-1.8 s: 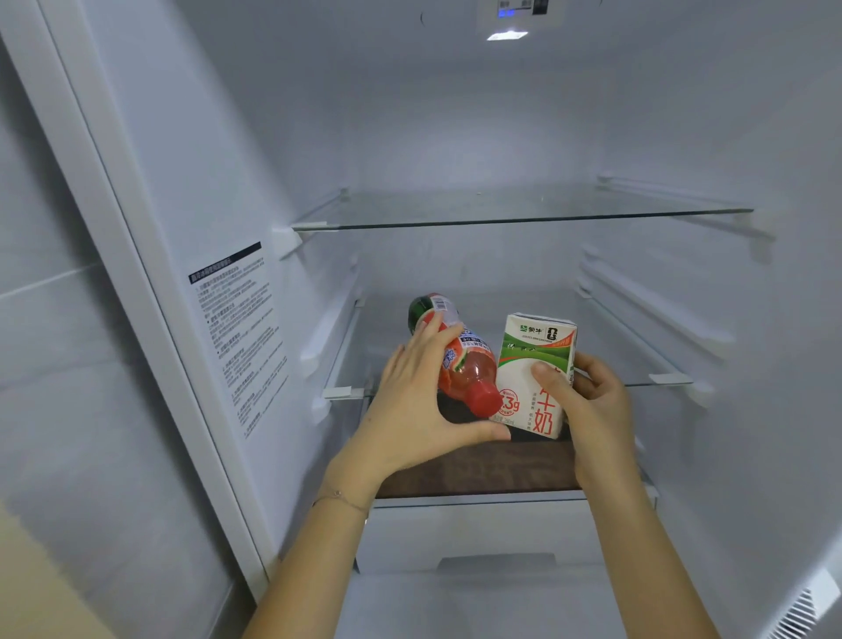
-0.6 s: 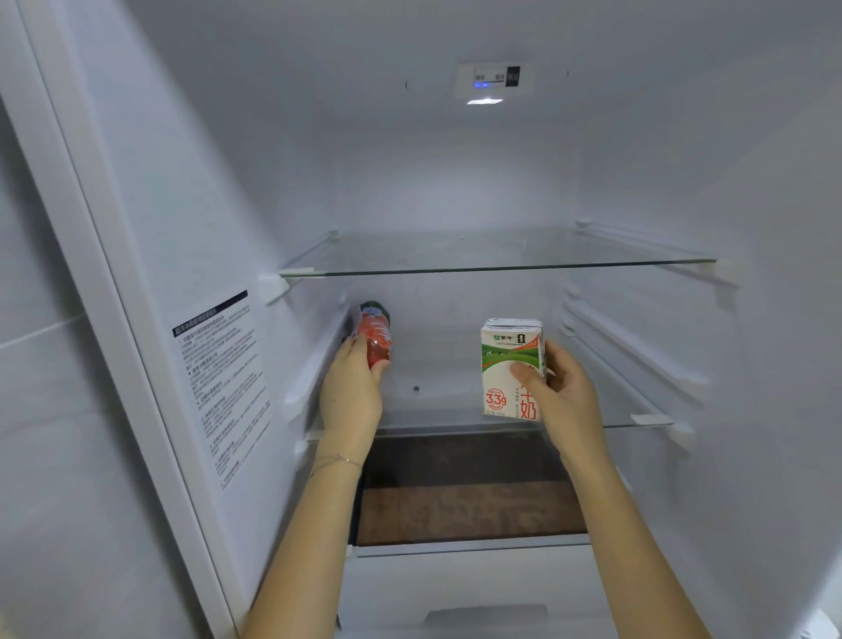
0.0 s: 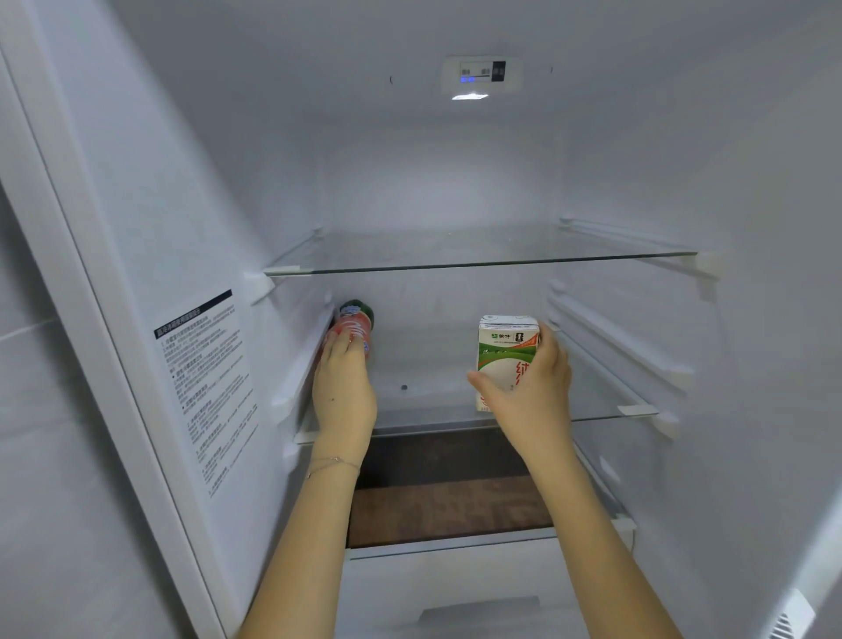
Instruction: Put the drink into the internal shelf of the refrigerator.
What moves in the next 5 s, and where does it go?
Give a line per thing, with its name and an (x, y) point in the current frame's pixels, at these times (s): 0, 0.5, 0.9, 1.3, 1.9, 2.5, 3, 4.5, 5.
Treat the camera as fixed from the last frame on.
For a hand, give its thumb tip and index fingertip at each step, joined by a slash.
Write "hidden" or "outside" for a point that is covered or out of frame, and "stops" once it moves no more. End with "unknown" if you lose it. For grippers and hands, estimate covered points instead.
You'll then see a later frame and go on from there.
white and green milk carton: (507, 361) (512, 352) (531, 318) (534, 307) (530, 295) (531, 295) (523, 300) hidden hidden
left hand: (357, 366)/(349, 329) (389, 362)/(386, 328) (466, 369)/(448, 326) (471, 375)/(444, 339) (466, 355)/(436, 321) (459, 353)/(429, 317) (496, 401)/(470, 351) unknown
right hand: (471, 373)/(537, 320) (498, 361)/(526, 321) (524, 328)/(545, 297) (504, 325)/(554, 308) (509, 314)/(559, 290) (500, 312)/(560, 295) (508, 358)/(543, 314) unknown

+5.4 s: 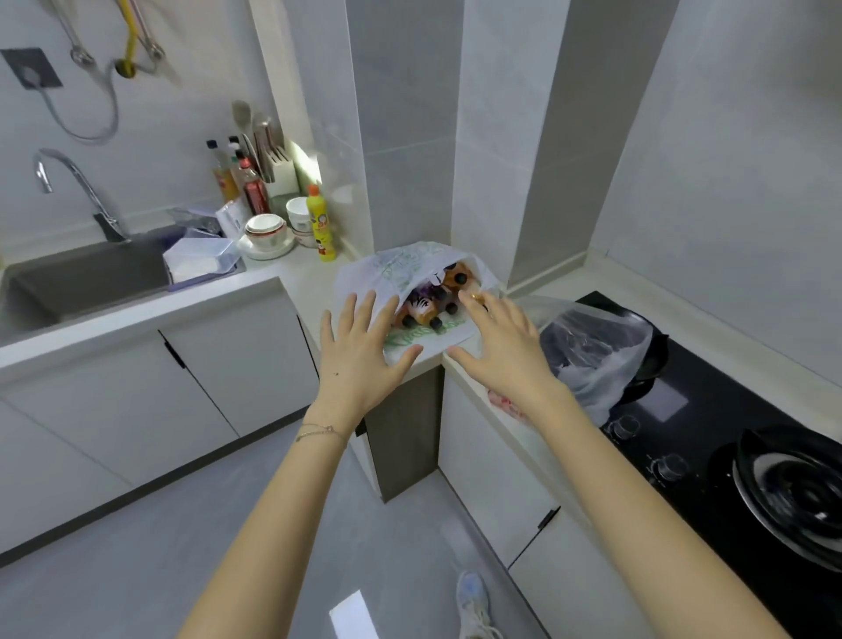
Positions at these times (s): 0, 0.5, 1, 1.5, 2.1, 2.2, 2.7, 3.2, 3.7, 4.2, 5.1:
purple drink bottle: (424, 295) (424, 295) (424, 295) (424, 295) (424, 295) (424, 295) (424, 295) (424, 295) (424, 295) (403, 283) (394, 240)
white plastic bag with green print: (414, 292) (414, 292) (414, 292) (415, 292) (413, 295) (413, 296) (412, 294) (411, 290) (411, 287) (413, 286) (412, 256)
left hand: (418, 342)/(392, 295) (436, 289)/(415, 270) (410, 301)/(403, 272) (399, 312)/(407, 285) (377, 308)/(397, 279) (371, 302)/(393, 277) (391, 283)/(393, 277) (393, 279)/(387, 275) (400, 285)/(387, 272) (395, 293)/(390, 269) (408, 255)/(388, 236)
right hand: (447, 344)/(463, 288) (461, 287)/(464, 254) (435, 296)/(443, 276) (420, 304)/(427, 289) (426, 276)/(429, 263) (424, 276)/(424, 255) (425, 257)/(422, 259) (406, 263)/(413, 253) (408, 297)/(422, 301) (407, 279)/(419, 286) (411, 221)/(411, 221)

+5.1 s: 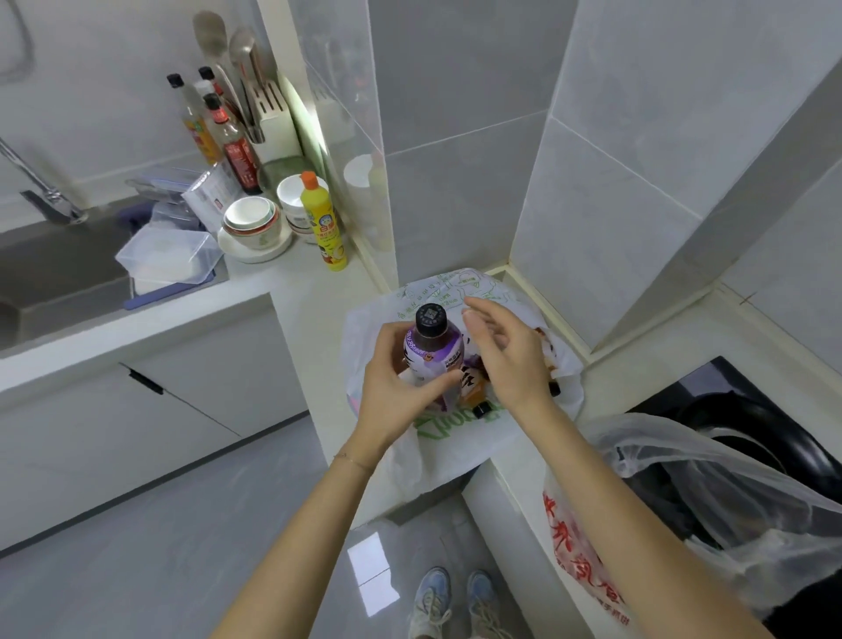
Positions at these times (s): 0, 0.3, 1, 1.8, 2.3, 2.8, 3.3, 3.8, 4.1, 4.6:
purple drink bottle: (434, 356) (363, 348) (327, 432) (340, 443) stops
white and green milk carton with straw: hidden hidden hidden hidden hidden hidden (405, 401) (413, 404) (410, 401) (432, 389)
left hand: (456, 375)/(423, 333) (393, 352)/(344, 322) (354, 427)/(309, 417) (373, 441)/(318, 419) (401, 374)/(386, 342) (393, 386)/(408, 350) (353, 378)/(379, 364) (383, 425)/(376, 370) (382, 431)/(380, 367) (415, 412)/(407, 354)
right hand: (465, 314)/(464, 298) (428, 368)/(436, 357) (419, 421)/(420, 392) (410, 408)/(409, 392) (414, 388)/(412, 372) (454, 357)/(443, 336) (439, 367)/(434, 341) (409, 406)/(418, 406) (395, 401)/(417, 400) (428, 386)/(447, 369)

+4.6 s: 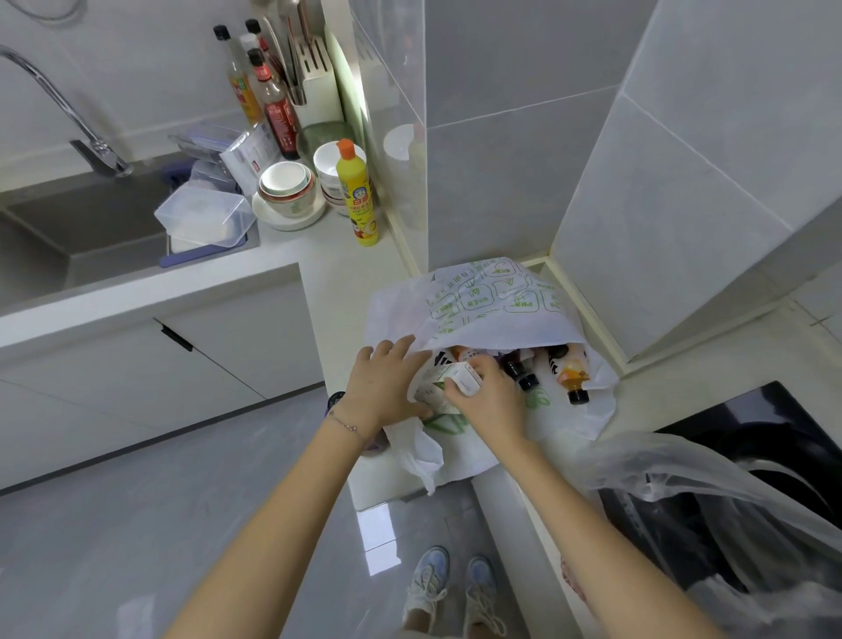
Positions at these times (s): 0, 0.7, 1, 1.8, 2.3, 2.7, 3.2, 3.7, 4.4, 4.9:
purple drink bottle: (355, 424) (355, 424) (355, 424) (340, 440) (328, 440) (257, 542) outside hidden hidden hidden
white and green milk carton with straw: (451, 385) (459, 366) (457, 370) (416, 386) (399, 383) (362, 444) outside hidden hidden hidden
white plastic bag with green print: (487, 353) (484, 373) (484, 373) (484, 373) (484, 373) (484, 373) (484, 373) hidden hidden hidden
left hand: (431, 406)/(429, 344) (462, 396)/(451, 360) (462, 394)/(451, 351) (370, 447)/(344, 401) (363, 452)/(341, 404) (307, 502)/(260, 463) outside unknown
right hand: (447, 380)/(470, 364) (453, 379)/(474, 327) (455, 375)/(462, 341) (415, 382)/(422, 356) (398, 376)/(404, 353) (349, 426)/(358, 406) outside unknown

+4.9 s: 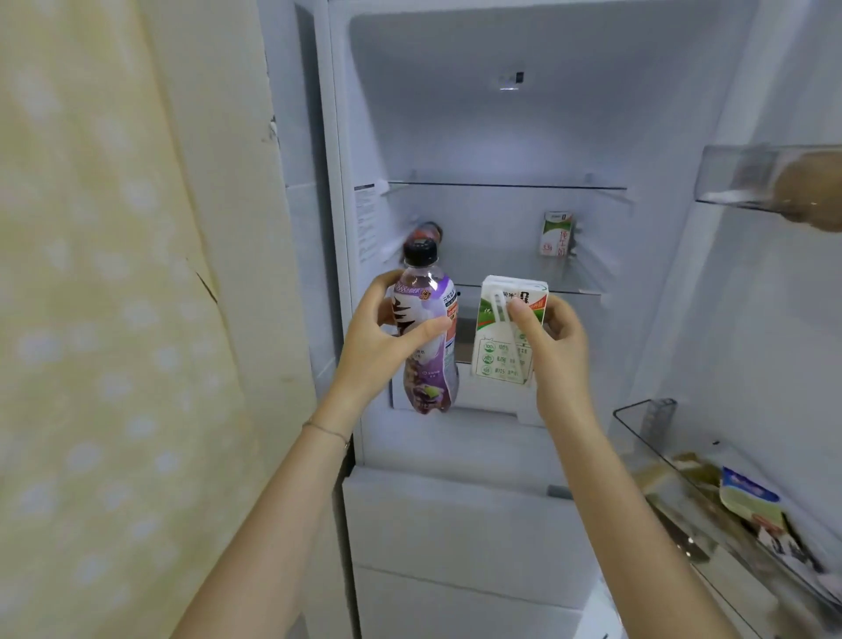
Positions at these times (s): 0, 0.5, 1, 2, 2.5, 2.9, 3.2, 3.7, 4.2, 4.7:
purple drink bottle: (426, 329) (432, 236) (450, 224) (460, 250) (463, 241) (453, 234) (452, 231) (457, 220) stops
white and green milk carton with straw: (508, 329) (505, 269) (509, 248) (499, 255) (505, 250) (508, 245) (511, 246) (513, 246) (513, 245) (519, 237)
left hand: (448, 318)/(419, 277) (450, 251)/(426, 216) (467, 249)/(445, 211) (466, 280)/(462, 243) (485, 276)/(481, 244) (467, 255)/(455, 233) (458, 249)/(447, 229) (503, 245)/(499, 217) (506, 244)/(508, 221) (514, 236)/(510, 222)
right hand: (511, 304)/(516, 299) (507, 249)/(516, 246) (512, 231)/(520, 227) (504, 240)/(509, 234) (511, 236)/(517, 228) (511, 229)/(516, 224) (513, 229)/(519, 223) (515, 230)/(526, 222) (516, 249)/(529, 232) (523, 251)/(539, 232)

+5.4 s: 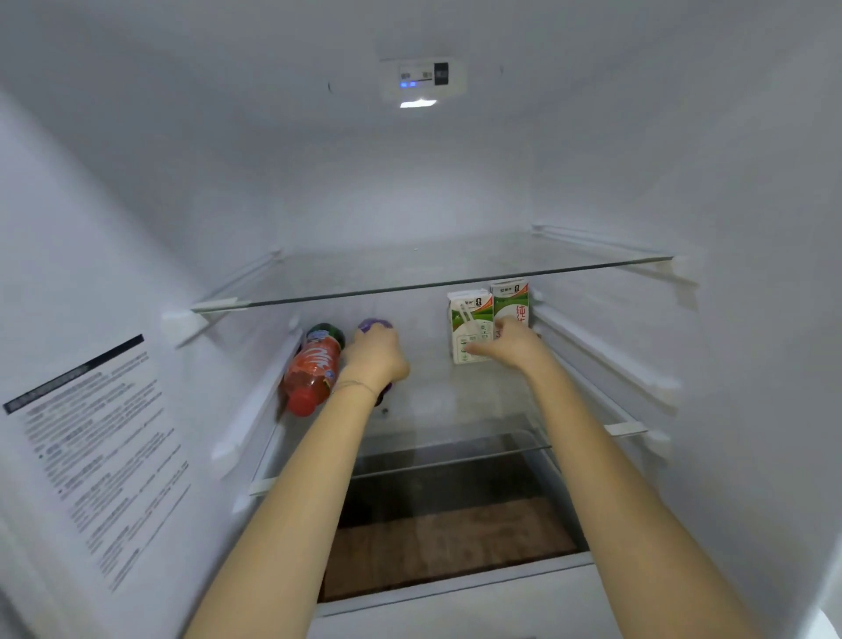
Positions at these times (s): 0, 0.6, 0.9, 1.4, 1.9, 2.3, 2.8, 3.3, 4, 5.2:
left hand: (395, 368)/(388, 357) (381, 360)/(377, 351) (412, 360)/(385, 339) (432, 363)/(398, 320) (416, 374)/(383, 330) (431, 415)/(393, 350) outside/(512, 507) unknown
right hand: (466, 346)/(480, 332) (469, 344)/(483, 335) (471, 340)/(486, 332) (470, 333)/(486, 334) (470, 333)/(491, 336) (454, 386)/(482, 344) outside/(639, 512) unknown

